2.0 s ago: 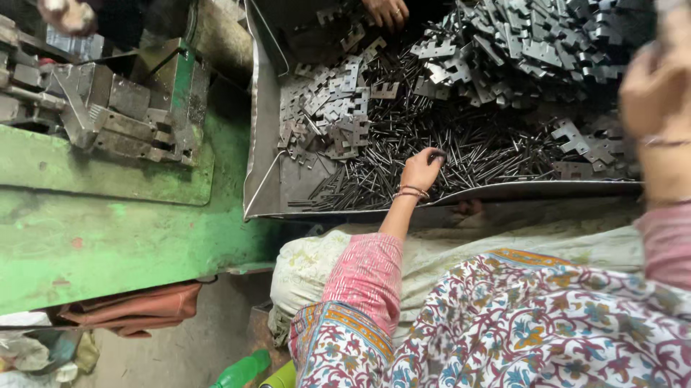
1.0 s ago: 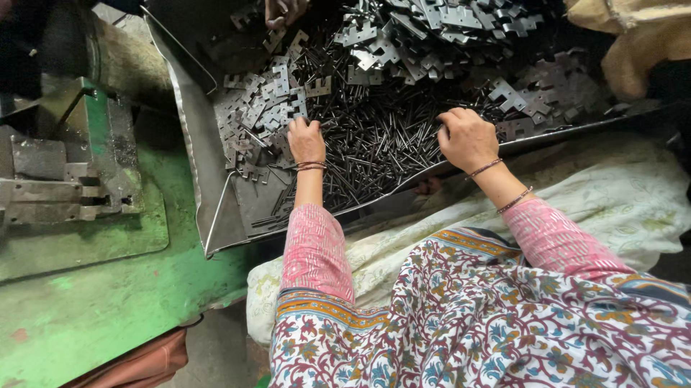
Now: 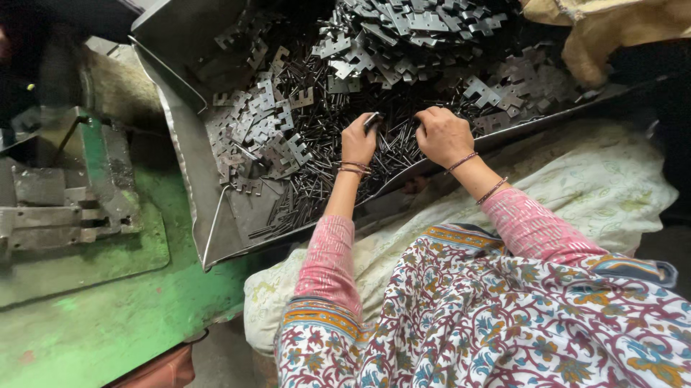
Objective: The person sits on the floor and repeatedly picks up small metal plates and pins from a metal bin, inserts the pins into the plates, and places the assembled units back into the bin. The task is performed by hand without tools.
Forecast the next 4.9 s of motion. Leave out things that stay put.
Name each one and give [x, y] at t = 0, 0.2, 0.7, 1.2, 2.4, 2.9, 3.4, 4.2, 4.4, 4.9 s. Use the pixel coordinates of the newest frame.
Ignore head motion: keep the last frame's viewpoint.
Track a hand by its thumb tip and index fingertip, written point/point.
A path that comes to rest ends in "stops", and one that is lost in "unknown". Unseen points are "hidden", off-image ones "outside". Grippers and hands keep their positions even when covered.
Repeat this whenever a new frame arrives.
notched metal hinge plate: [371, 121] [359, 150] [362, 166] [365, 164] [371, 142] hidden hidden hidden hidden hidden
notched metal hinge plate: [482, 93] [482, 93] [477, 85] hidden [381, 140] hidden hidden hidden hidden hidden
notched metal hinge plate: [298, 149] [298, 149] [298, 149] [298, 149] [298, 149] [298, 149] [298, 149] [298, 149] [298, 149] [315, 153]
left hand: [375, 127]/[375, 119] [365, 139]/[364, 133] [366, 156]/[360, 147] [347, 152]/[362, 148] [361, 152]/[360, 140] [406, 150]/[390, 140] [402, 151]/[381, 140] [423, 185]/[392, 154] [389, 191]/[385, 169] [309, 155]/[310, 151]
right hand: [419, 125]/[418, 116] [425, 118]/[421, 107] [488, 87]/[493, 78] [388, 146]/[388, 140] [390, 146]/[386, 129] unknown

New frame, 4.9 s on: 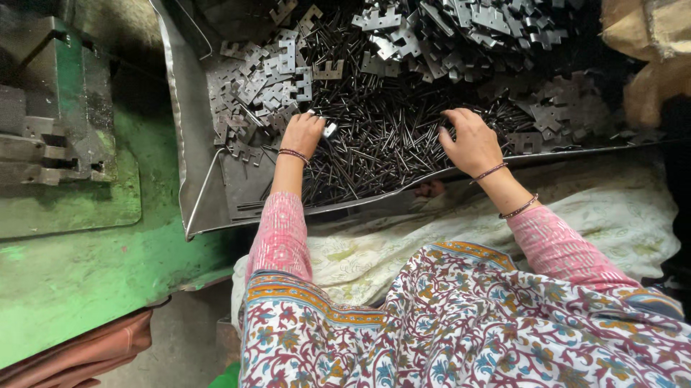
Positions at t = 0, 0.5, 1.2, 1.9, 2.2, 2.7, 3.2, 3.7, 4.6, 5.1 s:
notched metal hinge plate: [325, 127] [338, 131] [355, 135] [379, 134] [374, 132] [379, 146] [378, 140] [379, 141] [381, 141] [373, 138]
left hand: [319, 128]/[320, 124] [343, 128]/[342, 116] [366, 146]/[359, 133] [385, 130]/[379, 124] [387, 141]/[374, 122] [375, 139]/[374, 126] [387, 141]/[375, 125] [383, 140]/[380, 127] [384, 145]/[374, 125] [380, 143]/[367, 122]
right hand: [441, 129]/[445, 113] [443, 128]/[447, 111] [449, 125]/[450, 109] [448, 124]/[449, 108] [463, 120]/[462, 103] [558, 96]/[578, 80] [557, 107]/[556, 89] [531, 122]/[523, 114] [542, 105]/[547, 89] [399, 153]/[406, 146]

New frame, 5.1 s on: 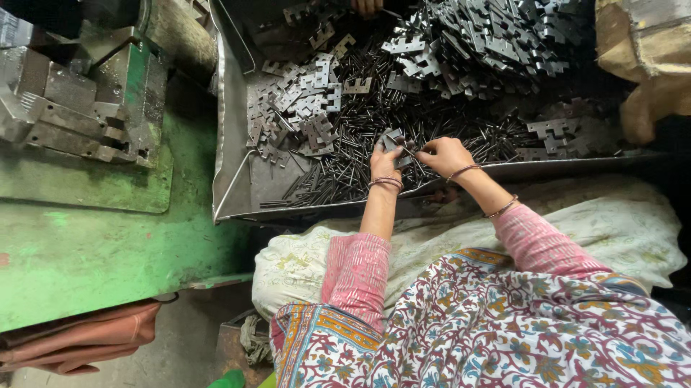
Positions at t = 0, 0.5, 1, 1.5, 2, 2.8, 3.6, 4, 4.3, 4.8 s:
notched metal hinge plate: [393, 145] [390, 143] [393, 149] [392, 146] [391, 144] [408, 135] outside outside outside hidden
notched metal hinge plate: hidden [405, 153] [450, 142] [428, 125] [395, 142] [414, 136] [559, 27] outside outside hidden
left hand: [401, 148]/[389, 130] [398, 147]/[389, 130] [400, 145]/[394, 138] [401, 146]/[394, 135] [380, 139]/[391, 133] [401, 133]/[406, 127] [442, 135]/[428, 142] [442, 133]/[427, 145] [444, 132]/[428, 143] [426, 154]/[419, 144]
right hand: [420, 153]/[426, 149] [413, 157]/[424, 156] [451, 143]/[450, 124] [430, 129]/[429, 119] [396, 140]/[395, 131] [408, 143]/[412, 125] outside outside [545, 15]/outside [480, 170]/[490, 142]

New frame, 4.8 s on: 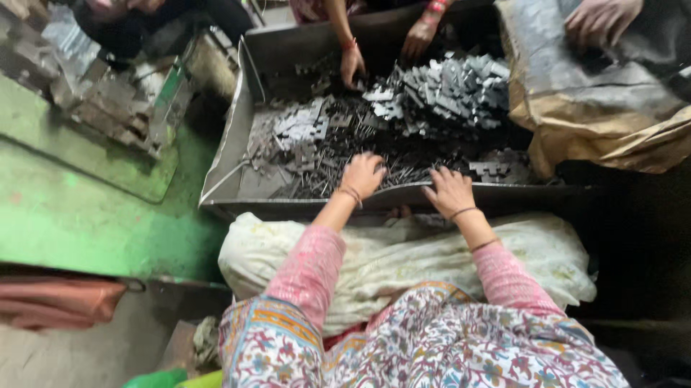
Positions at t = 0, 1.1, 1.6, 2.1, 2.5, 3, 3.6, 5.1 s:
notched metal hinge plate: hidden hidden hidden hidden hidden [359, 165] [379, 179] [377, 167]
left hand: [385, 171]/[381, 165] [308, 157]/[310, 155] [311, 168]/[315, 162] [302, 163]/[301, 163] [317, 176]/[317, 174] [363, 164]/[365, 159] [385, 179]/[385, 173] [377, 173]/[383, 169]
right hand: [425, 191]/[433, 171] [427, 198]/[432, 184] [423, 199]/[427, 184] [424, 200]/[427, 188] [421, 199]/[424, 185] [424, 195]/[429, 184] [466, 162]/[468, 157] [379, 172]/[383, 158]

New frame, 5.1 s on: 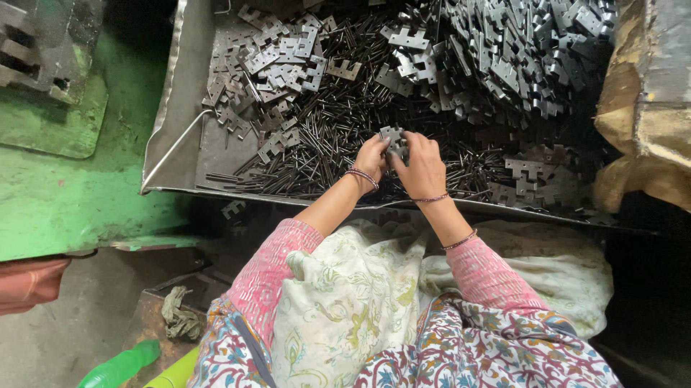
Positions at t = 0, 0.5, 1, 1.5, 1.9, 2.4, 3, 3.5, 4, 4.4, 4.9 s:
notched metal hinge plate: [391, 139] [436, 116] hidden hidden hidden hidden hidden hidden hidden hidden hidden
notched metal hinge plate: [399, 147] [443, 122] hidden hidden hidden hidden hidden hidden hidden hidden hidden
notched metal hinge plate: hidden hidden hidden hidden hidden hidden [389, 163] [410, 173] [403, 160] [407, 158] [403, 162]
thin metal pin: hidden hidden hidden hidden hidden hidden [407, 141] [420, 152] hidden hidden hidden
left hand: [388, 139]/[397, 135] [387, 125]/[406, 131] [402, 139]/[413, 148] [274, 145]/[271, 140] [269, 144]/[263, 132] [341, 130]/[344, 123] [391, 145]/[392, 136] [420, 169]/[417, 162] [406, 153]/[408, 144] stops
right hand: [394, 157]/[404, 137] [444, 130]/[450, 110] [615, 58]/[620, 38] unknown

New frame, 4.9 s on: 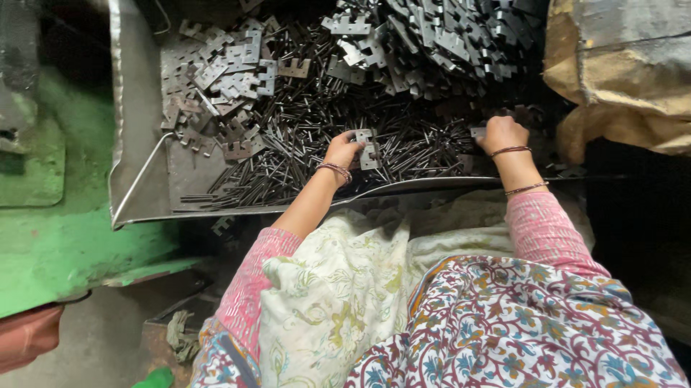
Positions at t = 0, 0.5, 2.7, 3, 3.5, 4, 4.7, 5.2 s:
notched metal hinge plate: [479, 134] [413, 127] hidden hidden hidden hidden hidden hidden
notched metal hinge plate: [244, 149] [244, 149] [244, 149] [244, 149] [240, 141] [235, 133] [259, 123] [259, 123]
left hand: [364, 142]/[367, 135] [360, 134]/[370, 134] [292, 141]/[293, 137] [239, 153]/[230, 146] [256, 128]/[252, 123] [221, 126]/[215, 129] [279, 149]/[279, 143] [284, 151]/[284, 148]
right hand: [479, 139]/[494, 131] [416, 146]/[427, 136] unknown

